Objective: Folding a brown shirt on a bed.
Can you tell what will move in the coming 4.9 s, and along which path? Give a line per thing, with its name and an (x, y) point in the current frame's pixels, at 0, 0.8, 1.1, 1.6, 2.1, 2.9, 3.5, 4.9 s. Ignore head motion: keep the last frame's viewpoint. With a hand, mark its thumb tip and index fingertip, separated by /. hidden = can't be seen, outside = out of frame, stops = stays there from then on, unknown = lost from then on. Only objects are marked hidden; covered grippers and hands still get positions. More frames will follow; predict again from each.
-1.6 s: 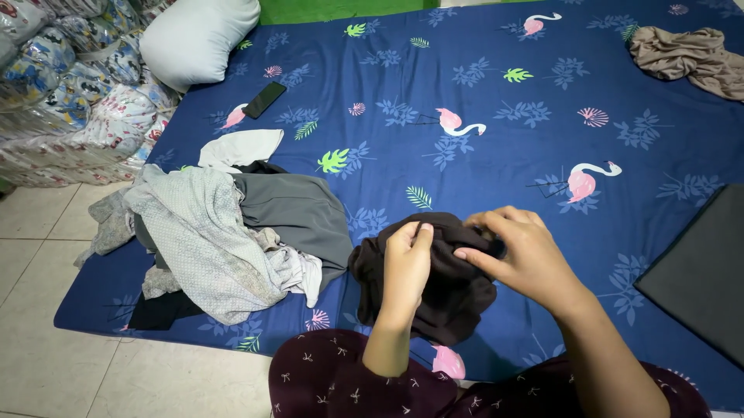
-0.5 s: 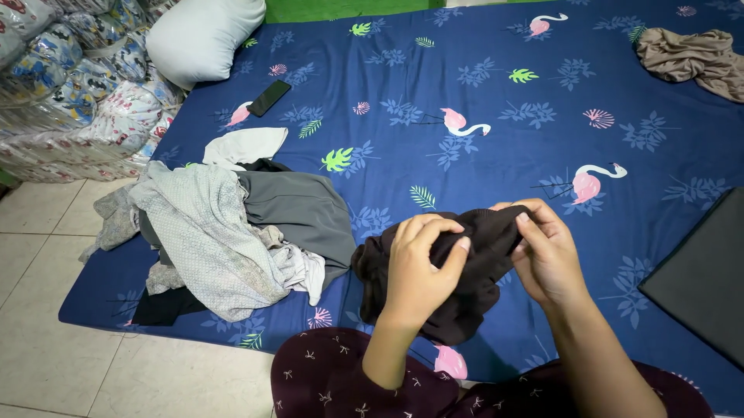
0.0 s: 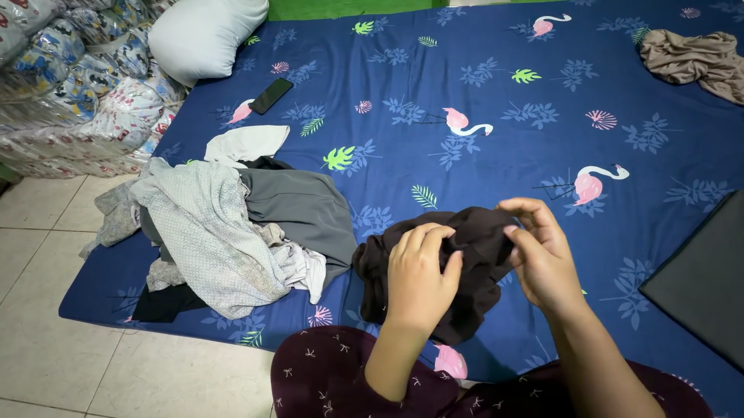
left hand: (458, 255)/(449, 232) (450, 248)/(450, 224) (448, 244)/(444, 230) (420, 236)/(413, 232) (462, 250)/(445, 232) (433, 236)/(432, 230) (444, 257)/(446, 233) (467, 255)/(442, 236)
right hand: (512, 226)/(504, 212) (475, 241)/(472, 224) (499, 223)/(497, 214) (528, 212)/(524, 209) (506, 236)/(505, 218) (490, 245)/(490, 231) (506, 251)/(506, 237) (507, 233)/(504, 229)

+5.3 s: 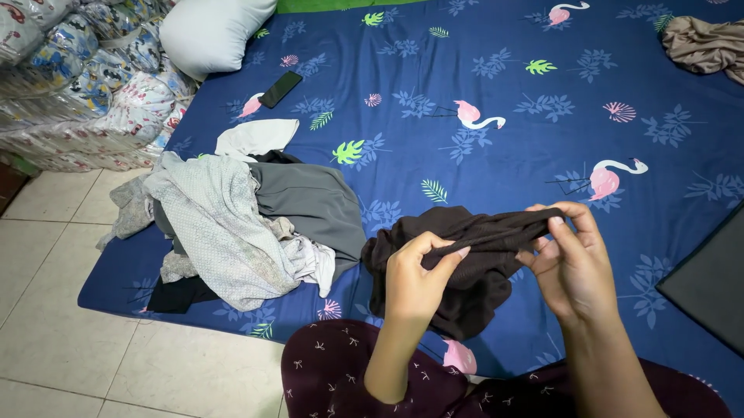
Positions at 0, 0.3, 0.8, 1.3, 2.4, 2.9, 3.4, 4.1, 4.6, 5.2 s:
left hand: (463, 251)/(454, 250) (470, 260)/(453, 258) (466, 255)/(454, 248) (479, 247)/(456, 244) (484, 253)/(475, 242) (464, 269)/(466, 236) (464, 257)/(454, 232) (437, 266)/(438, 230) (442, 256)/(432, 225) (428, 229)/(427, 225)
right hand: (555, 219)/(555, 210) (558, 221)/(556, 212) (508, 258)/(486, 228) (504, 255)/(503, 231) (509, 253)/(497, 241) (542, 229)/(534, 223) (525, 272)/(509, 249) (503, 244)/(499, 233) (539, 221)/(532, 214) (509, 240)/(496, 231)

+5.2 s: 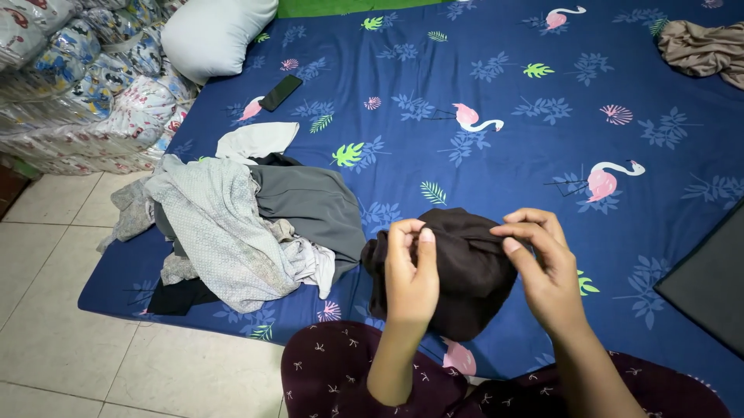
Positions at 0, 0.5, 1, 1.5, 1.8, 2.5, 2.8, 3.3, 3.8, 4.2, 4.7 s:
left hand: (428, 232)/(426, 228) (426, 229)/(429, 225) (471, 253)/(455, 232) (483, 265)/(466, 219) (474, 248)/(466, 239) (442, 233)/(440, 235) (458, 242)/(454, 243) (423, 243)/(427, 239) (471, 269)/(461, 261) (459, 254)/(453, 242) (474, 262)/(468, 247)
right hand: (509, 243)/(496, 233) (490, 248)/(485, 240) (513, 243)/(515, 212) (542, 218)/(541, 213) (492, 239)/(496, 228) (461, 267)/(464, 228) (471, 264)/(472, 247) (467, 267)/(472, 248) (492, 250)/(496, 231) (482, 255)/(489, 240) (519, 222)/(523, 214)

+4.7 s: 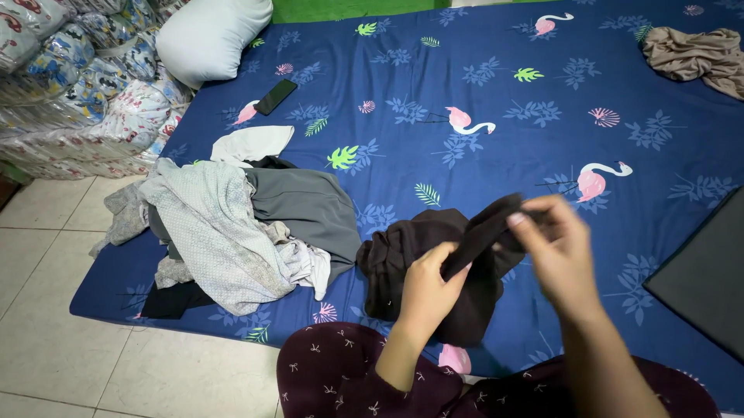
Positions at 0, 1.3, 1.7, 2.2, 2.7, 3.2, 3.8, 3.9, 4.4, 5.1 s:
dark brown shirt: (451, 269) (439, 272) (443, 270) (449, 269) (467, 271) (455, 270) (458, 270) (461, 270) stops
left hand: (469, 261)/(463, 247) (381, 264)/(349, 255) (397, 266)/(384, 257) (431, 293)/(440, 276) (451, 288)/(434, 268) (410, 305)/(393, 284) (418, 279)/(411, 274) (427, 270)/(419, 269) (455, 281)/(450, 267) (448, 278)/(449, 264)
right hand: (512, 221)/(516, 214) (489, 253)/(491, 241) (463, 254)/(450, 237) (504, 242)/(497, 234) (565, 242)/(558, 233) (489, 260)/(487, 240) (475, 273)/(482, 263) (467, 279)/(474, 270) (463, 280)/(463, 272) (462, 274)/(462, 266)

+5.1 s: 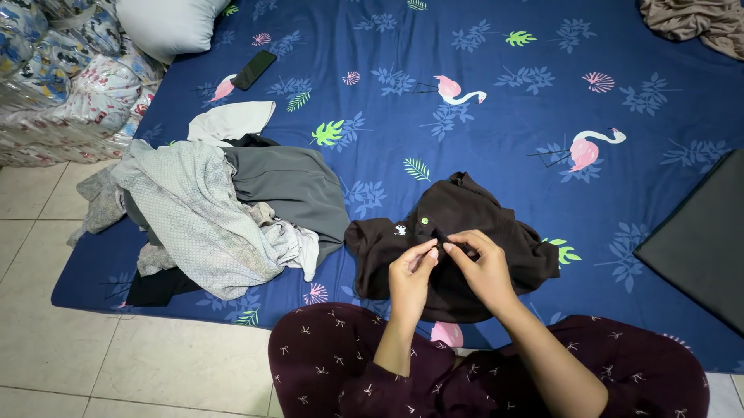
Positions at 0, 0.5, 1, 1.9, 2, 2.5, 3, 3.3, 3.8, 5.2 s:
left hand: (436, 253)/(436, 240) (433, 251)/(433, 243) (435, 252)/(434, 243) (425, 252)/(422, 242) (425, 251)/(421, 242) (427, 251)/(423, 244) (419, 250)/(411, 234) (447, 287)/(457, 274) (426, 275)/(439, 246) (399, 255)/(387, 256)
right hand: (449, 249)/(449, 240) (446, 252)/(441, 245) (440, 256)/(442, 249) (436, 250)/(435, 251) (435, 250)/(436, 250) (436, 247)/(434, 253) (472, 292)/(443, 250) (489, 263)/(480, 255) (485, 279)/(465, 261) (501, 242)/(512, 223)

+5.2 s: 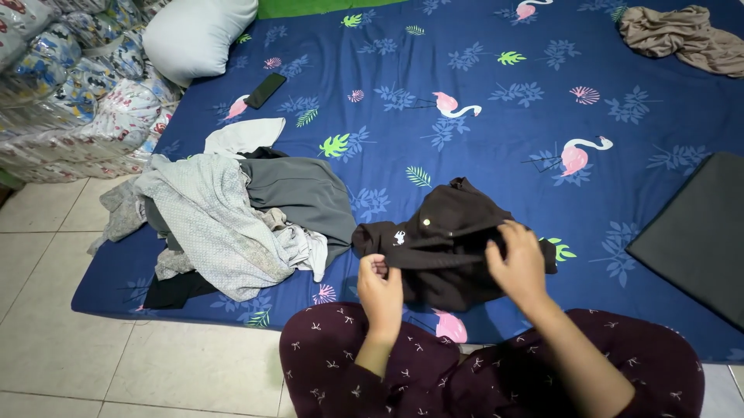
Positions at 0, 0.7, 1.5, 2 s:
dark brown shirt: (449, 246) (454, 245) (454, 234) (458, 217)
left hand: (396, 258)/(385, 260) (392, 201)/(382, 209) (404, 184)/(393, 186) (363, 201)/(357, 190)
right hand: (491, 244)/(501, 227) (508, 200)/(513, 193) (506, 167)/(498, 157) (559, 135)/(554, 125)

